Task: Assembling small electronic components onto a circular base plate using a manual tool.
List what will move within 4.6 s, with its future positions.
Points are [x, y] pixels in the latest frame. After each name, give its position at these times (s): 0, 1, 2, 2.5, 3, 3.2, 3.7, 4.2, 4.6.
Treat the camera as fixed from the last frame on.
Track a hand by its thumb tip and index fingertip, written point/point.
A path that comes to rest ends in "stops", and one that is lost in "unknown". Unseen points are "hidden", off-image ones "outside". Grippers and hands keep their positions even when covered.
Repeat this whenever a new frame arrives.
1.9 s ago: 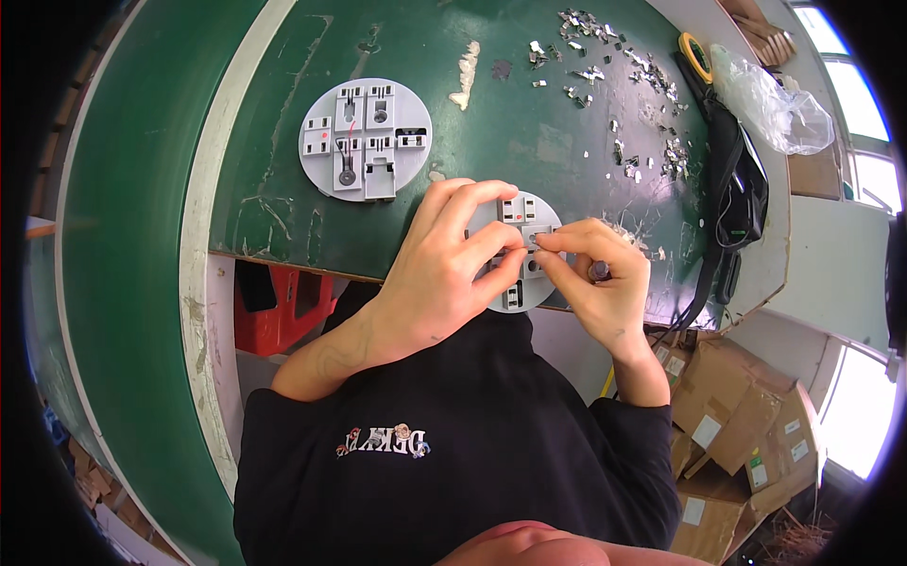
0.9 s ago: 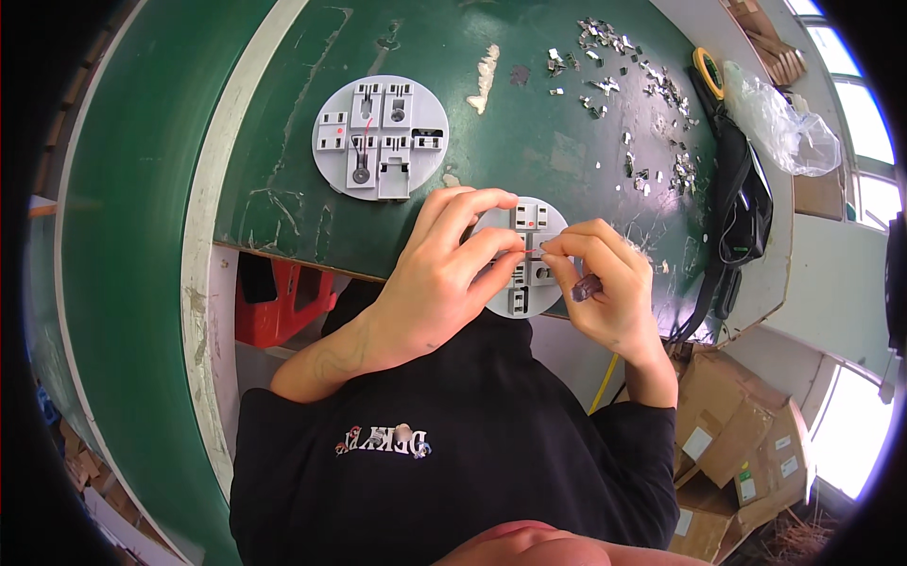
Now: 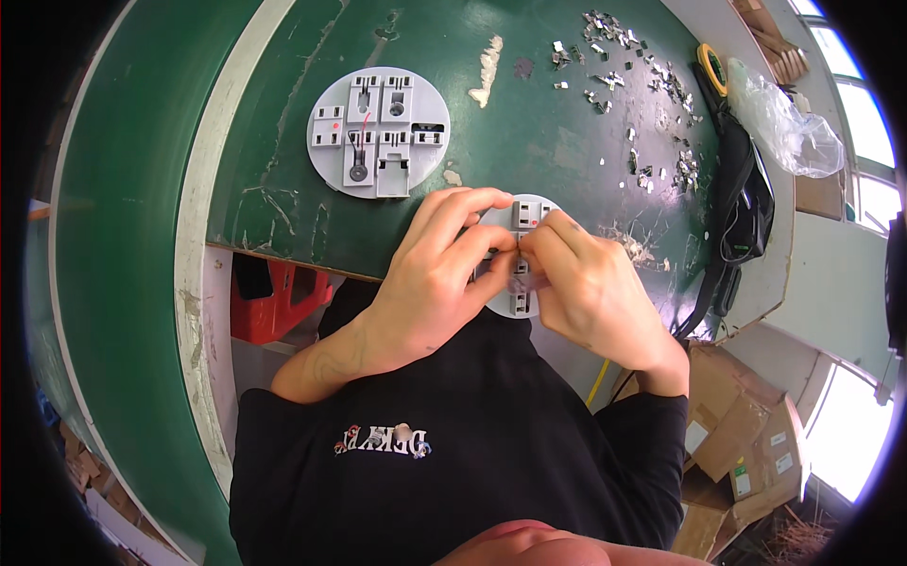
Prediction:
round gray base plate: [519, 255] [526, 261] [524, 268] [233, 205] [129, 230] [142, 230] stops
round gray base plate: [378, 132] [378, 132] [378, 132] [378, 132] [378, 132] [378, 132] [488, 208] [509, 223] [515, 229]
small screwdriver: [536, 280] [637, 261] [658, 280] [641, 268] [639, 231] [638, 218] [636, 193] [638, 209] [619, 239]
small metal clip: hidden hidden hidden hidden hidden hidden [594, 184] [582, 191] [550, 215]
left hand: [499, 260]/[508, 250] [511, 301]/[528, 219] [511, 317]/[532, 207] [144, 239]/[250, 129] [235, 153]/[140, 148] [429, 185]/[356, 79] [480, 267]/[501, 155] [499, 283]/[523, 183] [501, 240]/[519, 208]
right hand: [550, 264]/[537, 258] [606, 242]/[616, 278] [727, 291]/[666, 300] [668, 227]/[633, 203] [659, 178]/[645, 166] [650, 149]/[648, 139] [613, 189]/[607, 171] [590, 213]/[586, 191] [561, 234]/[560, 226]

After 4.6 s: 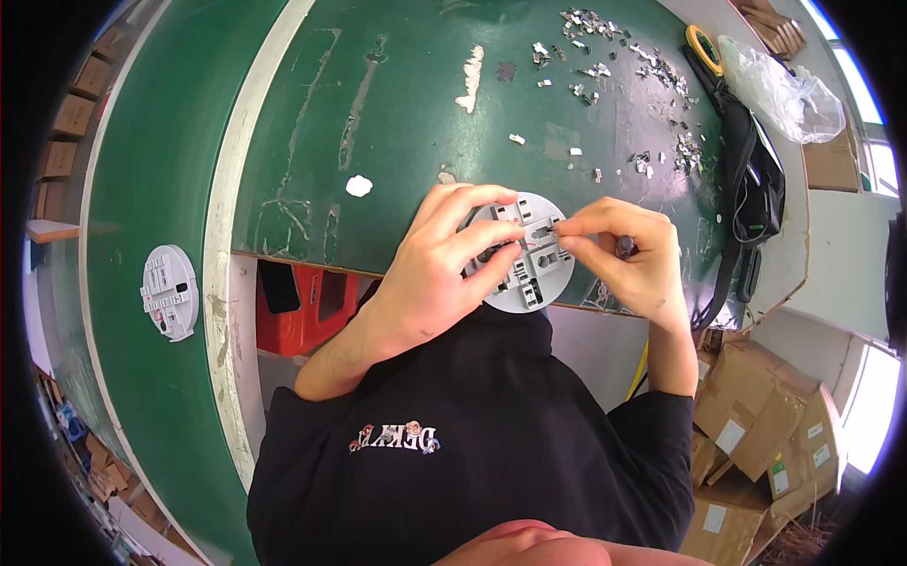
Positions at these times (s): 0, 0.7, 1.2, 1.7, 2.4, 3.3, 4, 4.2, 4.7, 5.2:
round gray base plate: [517, 252] [512, 244] [502, 247] [497, 251] [495, 252] [506, 247] [507, 250] [506, 255] [503, 254] [514, 255]
small screwdriver: [624, 246] [595, 238] [566, 257] [533, 268] [530, 272] [572, 233] [590, 231] [613, 152] [599, 174] [610, 269]
small metal clip: [553, 229] [527, 228] [513, 239] hidden hidden hidden hidden hidden hidden hidden
small metal clip: hidden hidden hidden hidden hidden hidden hidden hidden [529, 166] [540, 249]
left hand: [508, 260]/[520, 228] [504, 243]/[514, 229] [488, 252]/[495, 241] [480, 252]/[486, 244] [489, 277]/[488, 230] [517, 306]/[507, 194] [518, 311]/[505, 201] [517, 313]/[504, 201] [513, 288]/[500, 200] [511, 258]/[516, 253]
right hand: [566, 247]/[563, 240] [548, 238]/[544, 231] [540, 244]/[529, 239] [533, 254]/[514, 242] [526, 257]/[518, 252] [587, 180]/[591, 245] [615, 219]/[612, 253] [543, 150]/[548, 147] [540, 186]/[529, 170] [556, 263]/[554, 250]

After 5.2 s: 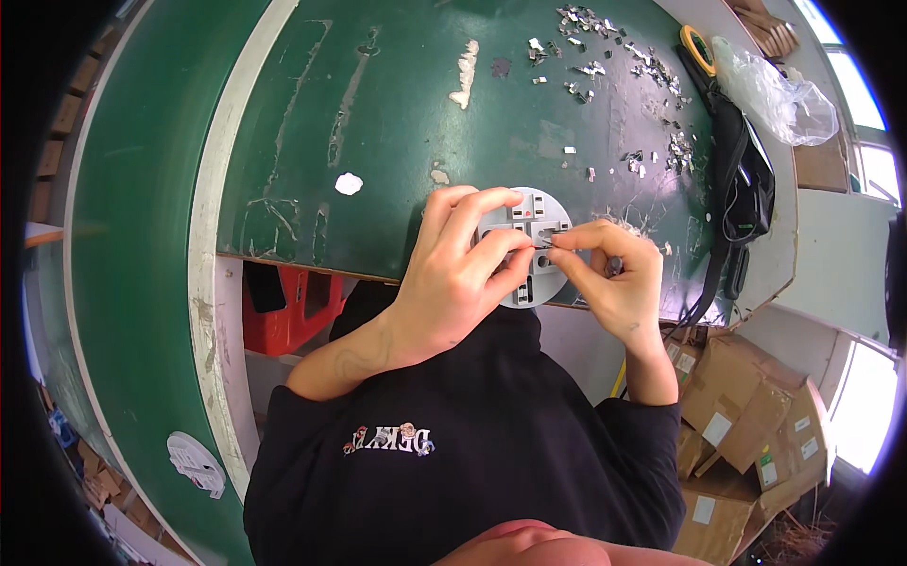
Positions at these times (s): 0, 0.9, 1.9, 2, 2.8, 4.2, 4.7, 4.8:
round gray base plate: [522, 246] [521, 249] [522, 249] [522, 250] [526, 253] [430, 174] [266, 170] [248, 173]
small screwdriver: [612, 265] [577, 276] [553, 278] [554, 279] [647, 255] [637, 238] [583, 261] [580, 264]
small metal clip: [543, 243] [529, 249] [523, 240] [522, 241] hidden hidden hidden hidden
left hand: [515, 251]/[521, 246] [509, 257]/[515, 249] [503, 252]/[512, 241] [503, 252]/[512, 241] [514, 282]/[521, 227] [425, 265]/[434, 146] [161, 204]/[297, 137] [147, 207]/[275, 137]
right hand: [559, 258]/[557, 244] [551, 254]/[546, 248] [549, 259]/[539, 254] [549, 259]/[540, 254] [607, 235]/[602, 264] [702, 212]/[692, 246] [642, 209]/[640, 245] [640, 209]/[639, 243]

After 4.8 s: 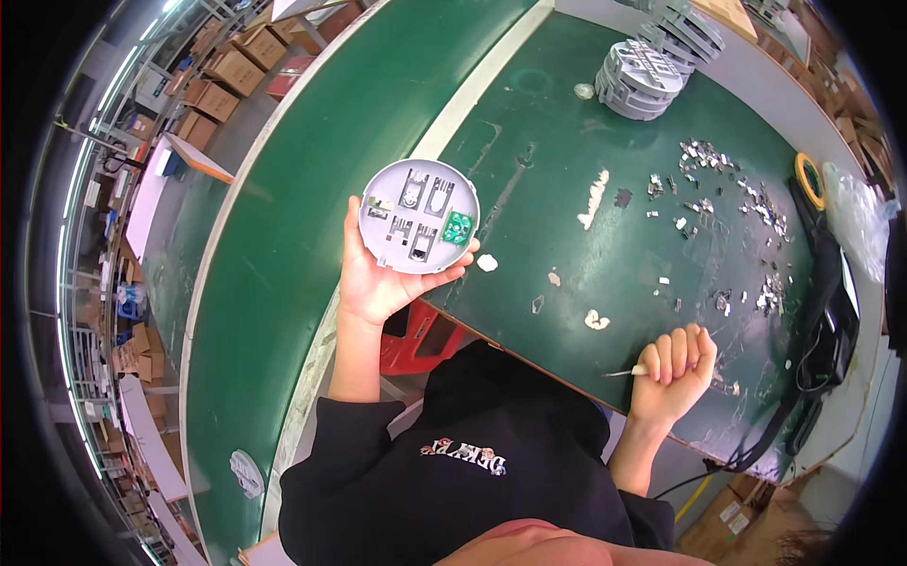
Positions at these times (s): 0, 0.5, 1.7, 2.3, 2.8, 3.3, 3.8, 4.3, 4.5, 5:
round gray base plate: [418, 216] [315, 183] [282, 243] stops
round gray base plate: hidden outside outside [586, 210] [572, 234] [621, 346] [607, 355] [608, 349] [610, 344] [606, 341]
small screwdriver: [641, 369] [628, 381] [644, 379] [741, 346] [732, 258] [738, 331] [694, 365] [690, 346] [690, 338] [673, 351]
small metal clip: hidden hidden hidden hidden hidden [677, 307] [643, 348] [636, 331] [635, 326] [625, 329]
left hand: [345, 199]/[445, 198] [334, 190]/[298, 181] [459, 11]/[466, 5] [504, 297]/[526, 294] [558, 281]/[587, 185] [588, 376]/[647, 306] [603, 358]/[621, 332] [606, 341]/[617, 336] [608, 334]/[619, 332] [603, 332]/[613, 326]
right hand: [704, 331]/[697, 363] [690, 337]/[684, 370] [712, 358]/[698, 376] [720, 321]/[717, 307] [707, 249]/[707, 236] [686, 324]/[684, 314] [650, 358]/[649, 350] [643, 338]/[640, 333] [641, 332]/[638, 327] [637, 339]/[638, 337]

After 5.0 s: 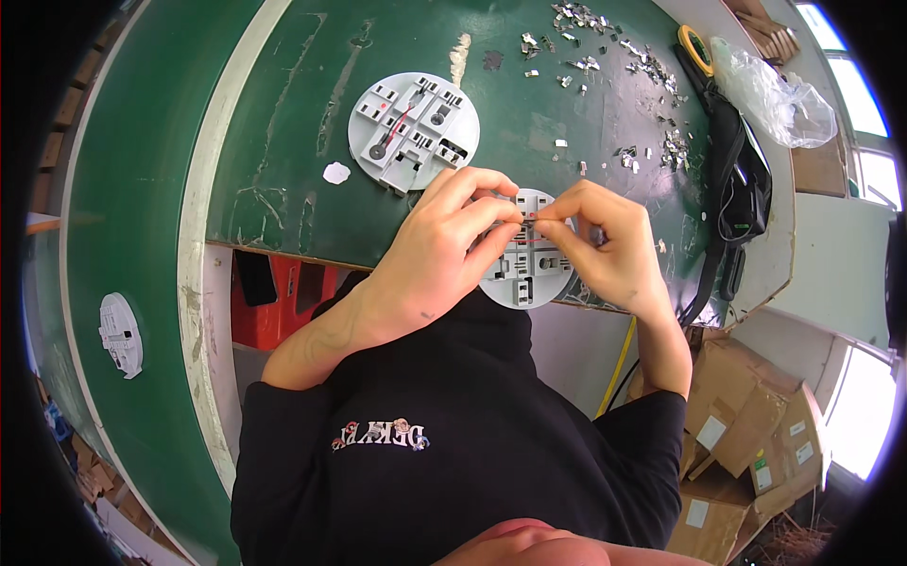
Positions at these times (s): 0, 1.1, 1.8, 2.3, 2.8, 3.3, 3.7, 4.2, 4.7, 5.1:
small screwdriver: [597, 235] [575, 270] [563, 282] [590, 233] [583, 245] [643, 174] [613, 185] [617, 244] [596, 248] [585, 251]
small metal clip: [531, 222] [522, 239] [518, 244] hidden hidden hidden hidden hidden hidden hidden
small metal clip: hidden hidden hidden hidden hidden [578, 167] [581, 172] [551, 218] [537, 226] [530, 229]
left hand: [507, 234]/[518, 223] [499, 241]/[512, 226] [506, 294]/[517, 213] [506, 313]/[513, 206] unknown
right hand: [548, 230]/[551, 228] [539, 246]/[540, 243] [537, 254]/[529, 250] [679, 186]/[648, 251] [619, 188]/[601, 257] [615, 157]/[611, 152] [591, 183]/[588, 171] [567, 235]/[555, 216] [548, 246]/[538, 223] [539, 246]/[528, 225]

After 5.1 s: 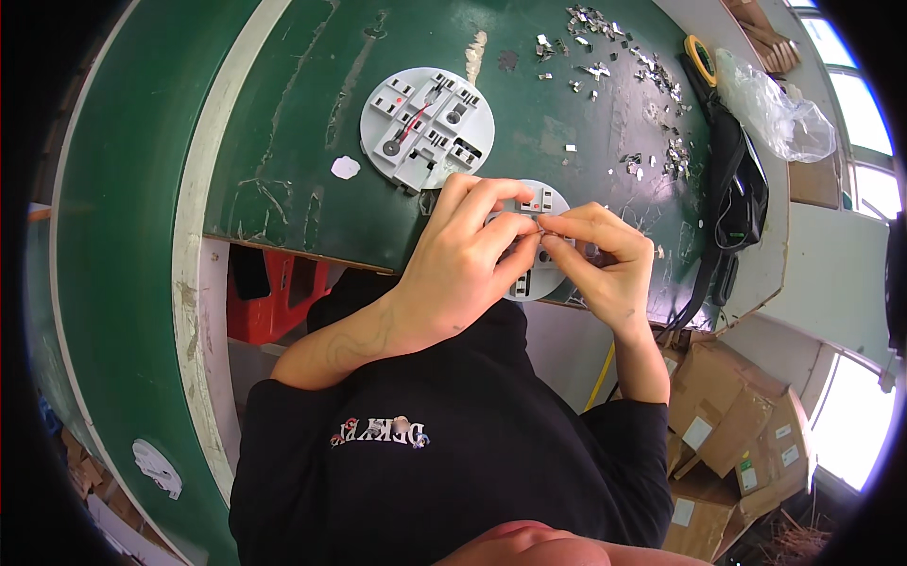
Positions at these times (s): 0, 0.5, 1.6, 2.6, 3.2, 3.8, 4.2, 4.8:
round gray base plate: [523, 241] [521, 243] [519, 242] [523, 244] [523, 240] [497, 210] [495, 219] [494, 222]
small screwdriver: [592, 252] [600, 253] [574, 263] [638, 254] [583, 259] [648, 268] [594, 276] [575, 271]
left hand: [524, 238]/[534, 229] [525, 238]/[538, 224] [505, 238]/[513, 229] [510, 279]/[519, 208] [515, 302]/[530, 187] [410, 197]/[512, 174] [391, 171]/[512, 175] [395, 176]/[502, 166]
right hand: [547, 246]/[538, 224] [552, 245]/[545, 226] [541, 245]/[533, 236] [626, 210]/[600, 258] [585, 249]/[587, 290] [763, 267]/[714, 301] [739, 296]/[663, 328] [712, 311]/[634, 336]

